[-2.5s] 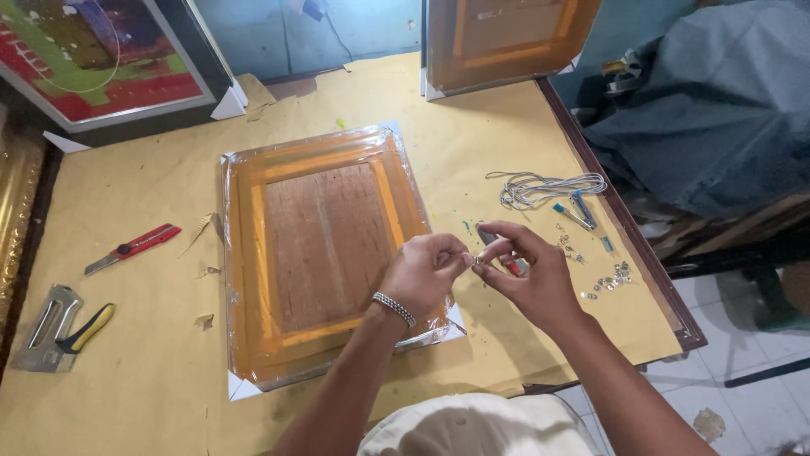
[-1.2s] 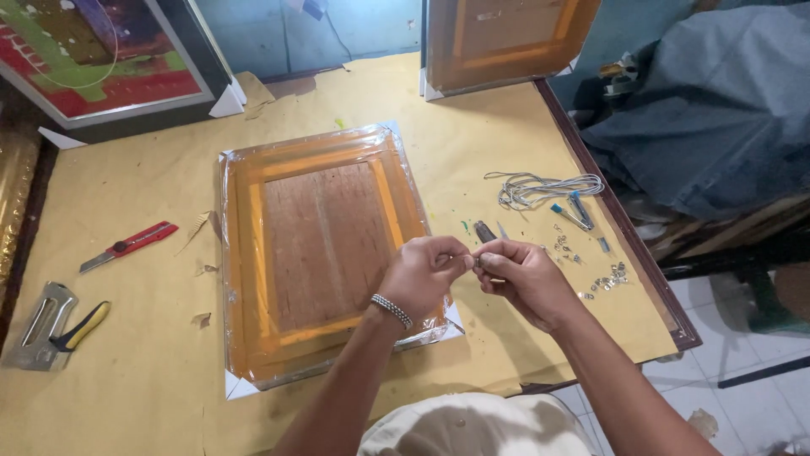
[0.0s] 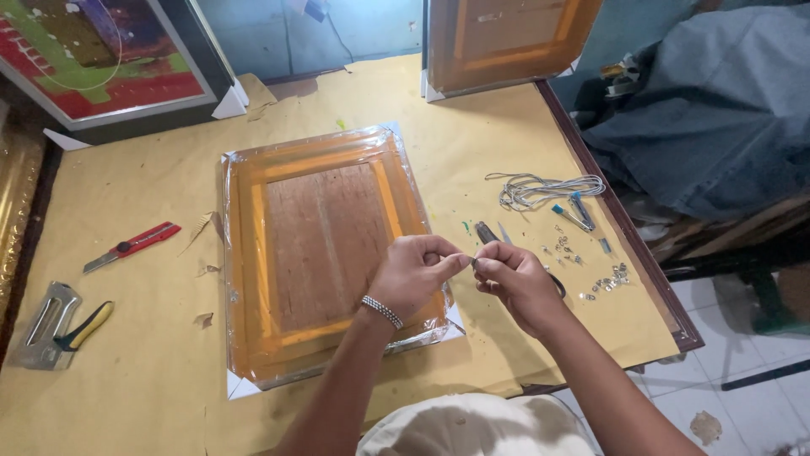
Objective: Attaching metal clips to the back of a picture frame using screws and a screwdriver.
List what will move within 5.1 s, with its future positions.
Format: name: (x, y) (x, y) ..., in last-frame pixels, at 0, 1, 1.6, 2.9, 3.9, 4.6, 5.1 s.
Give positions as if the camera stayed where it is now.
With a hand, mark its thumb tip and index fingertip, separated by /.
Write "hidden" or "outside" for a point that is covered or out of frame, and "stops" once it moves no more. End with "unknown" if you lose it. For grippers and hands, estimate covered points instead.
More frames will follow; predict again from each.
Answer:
small metal clip: (473, 261) (491, 261) (491, 274) (479, 271) (485, 263) (495, 269) (487, 263)
left hand: (464, 261)/(463, 260) (492, 271)/(481, 262) (490, 274)/(487, 268) (471, 274)/(471, 256) (484, 268)/(473, 251) (488, 274)/(475, 256) (478, 259)/(458, 253)
right hand: (476, 262)/(474, 265) (499, 262)/(497, 259) (497, 276)/(495, 272) (479, 271)/(483, 260) (490, 260)/(487, 261) (504, 263)/(499, 264) (487, 275)/(499, 260)

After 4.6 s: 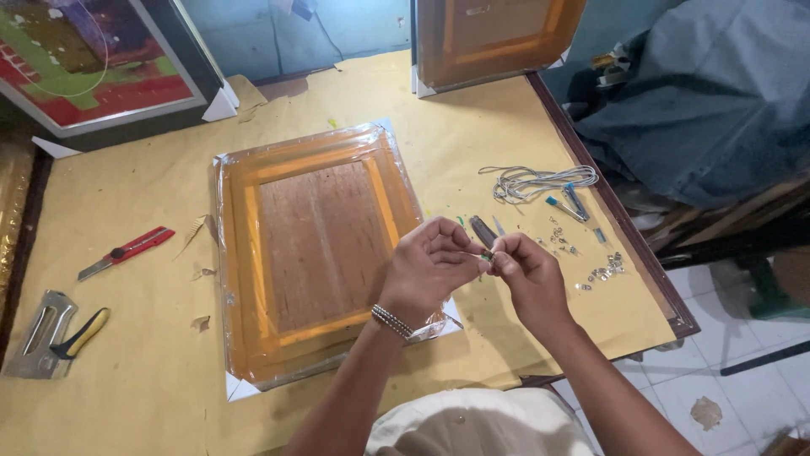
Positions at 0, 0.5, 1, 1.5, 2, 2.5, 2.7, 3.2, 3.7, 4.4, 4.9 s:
left hand: (481, 264)/(468, 247) (471, 250)/(451, 244) (465, 249)/(452, 245) (471, 263)/(460, 259) (470, 248)/(451, 241) (470, 256)/(448, 241) (475, 254)/(454, 242) (486, 270)/(450, 246) (485, 267)/(473, 243) (475, 267)/(460, 254) (478, 267)/(467, 240)
right hand: (498, 253)/(493, 255) (481, 266)/(493, 250) (485, 259)/(487, 247) (490, 265)/(495, 273) (503, 244)/(488, 242) (488, 259)/(480, 258) (492, 256)/(485, 257) (494, 255)/(486, 256) (499, 255)/(492, 257) (490, 267)/(486, 268) (495, 262)/(490, 264)

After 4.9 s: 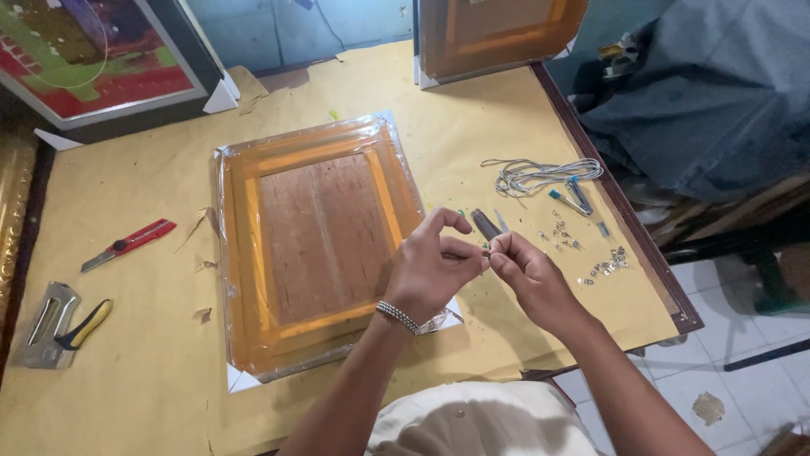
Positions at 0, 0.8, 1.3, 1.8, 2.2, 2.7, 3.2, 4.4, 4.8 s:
small metal clip: (487, 253) (487, 258) (485, 255) (507, 268) (534, 255) (545, 252) (509, 272) (407, 285) (404, 285)
small screw: hidden hidden hidden hidden hidden hidden (585, 234) (411, 288) (406, 289)
left hand: (477, 263)/(467, 235) (477, 263)/(461, 240) (488, 268)/(484, 255) (500, 267)/(498, 262) (531, 263)/(530, 257) (540, 263)/(545, 253) (506, 284)/(509, 269) (406, 290)/(407, 278) (403, 288)/(405, 278)
right hand: (495, 258)/(491, 259) (495, 262)/(495, 267) (492, 255)/(495, 265) (518, 269)/(509, 275) (598, 274)/(589, 269) (603, 243)/(592, 237) (588, 232)/(585, 235) (419, 292)/(410, 281) (411, 297)/(408, 285)

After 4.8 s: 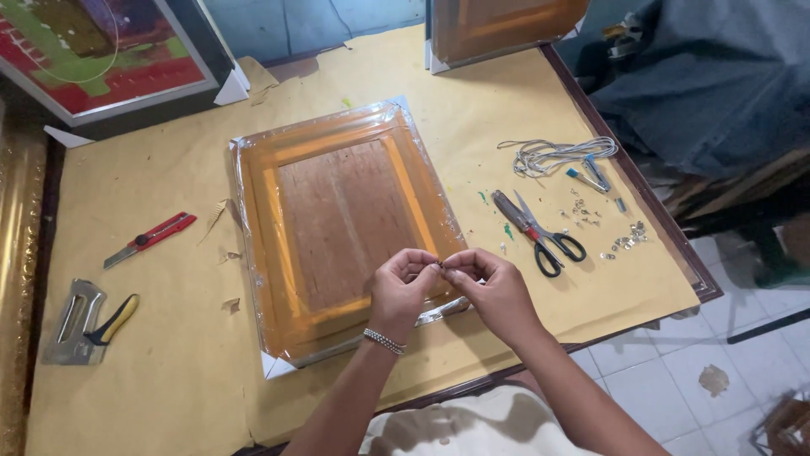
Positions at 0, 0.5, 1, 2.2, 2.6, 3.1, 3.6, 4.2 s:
small metal clip: (439, 265) (483, 244) (491, 227) (477, 243) (479, 245) (505, 236) (514, 227) (486, 230)
small screw: (443, 267) (486, 246) (495, 229) (479, 243) (480, 246) (506, 236) (514, 225) (488, 228)
left hand: (436, 268)/(437, 259) (480, 252)/(481, 242) (490, 238)/(486, 229) (478, 254)/(475, 243) (477, 255)/(479, 239) (506, 247)/(504, 230) (518, 234)/(512, 222) (486, 243)/(482, 233)
right hand: (449, 275)/(444, 264) (491, 250)/(486, 242) (503, 229)/(494, 225) (485, 236)/(478, 247) (487, 244)/(482, 242) (514, 231)/(505, 245) (525, 220)/(514, 235) (497, 224)/(489, 238)

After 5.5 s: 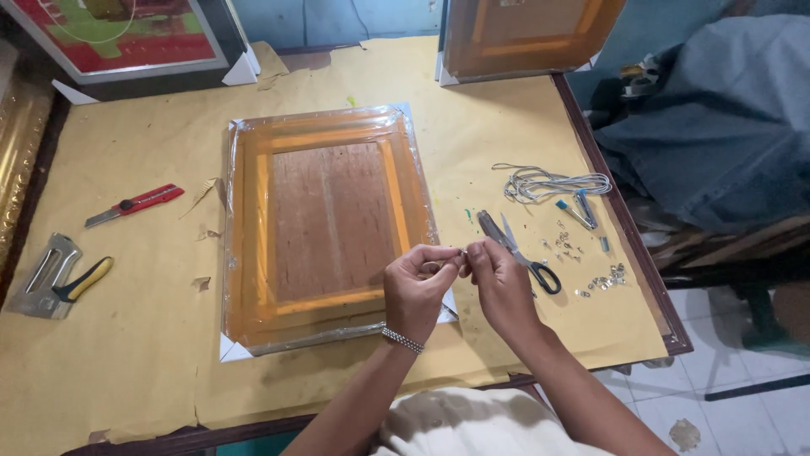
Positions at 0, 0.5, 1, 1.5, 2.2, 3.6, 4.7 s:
small metal clip: (462, 255) (460, 262) (423, 229) stops
screwdriver with clear and red handle: (494, 232) (494, 232) (494, 237) (507, 201) (470, 204) (451, 199) (455, 209)
small screw: (463, 253) (461, 262) (425, 230) stops
left hand: (462, 263)/(462, 251) (458, 269)/(456, 259) (419, 235)/(423, 227) (425, 239)/(428, 231) (423, 231)/(431, 229) (421, 234)/(431, 231) (429, 239)/(425, 233)
right hand: (474, 244)/(460, 261) (478, 251)/(467, 279) (496, 251)/(504, 234) (502, 205)/(515, 194) (466, 207)/(476, 193) (452, 210)/(449, 199) (470, 208)/(449, 208)

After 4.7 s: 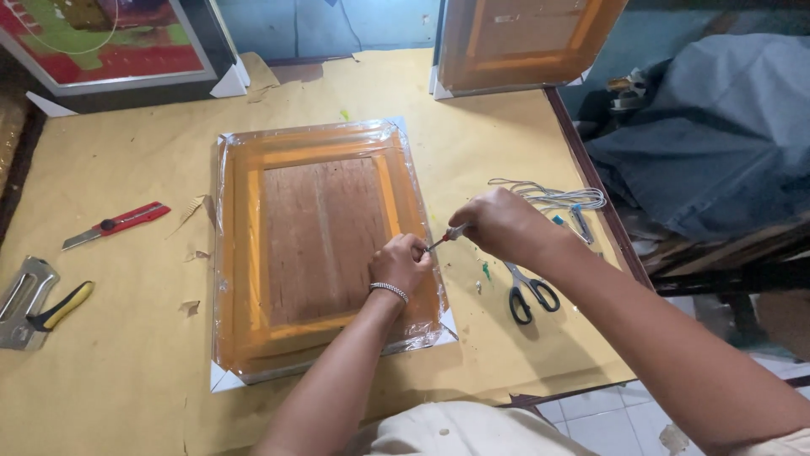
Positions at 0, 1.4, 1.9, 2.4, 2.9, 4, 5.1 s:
right hand: (471, 229)/(449, 228) (457, 216)/(461, 230) (460, 217)/(464, 232) (462, 215)/(467, 229) (458, 214)/(463, 226) (460, 213)/(475, 209) (468, 219)/(443, 230)

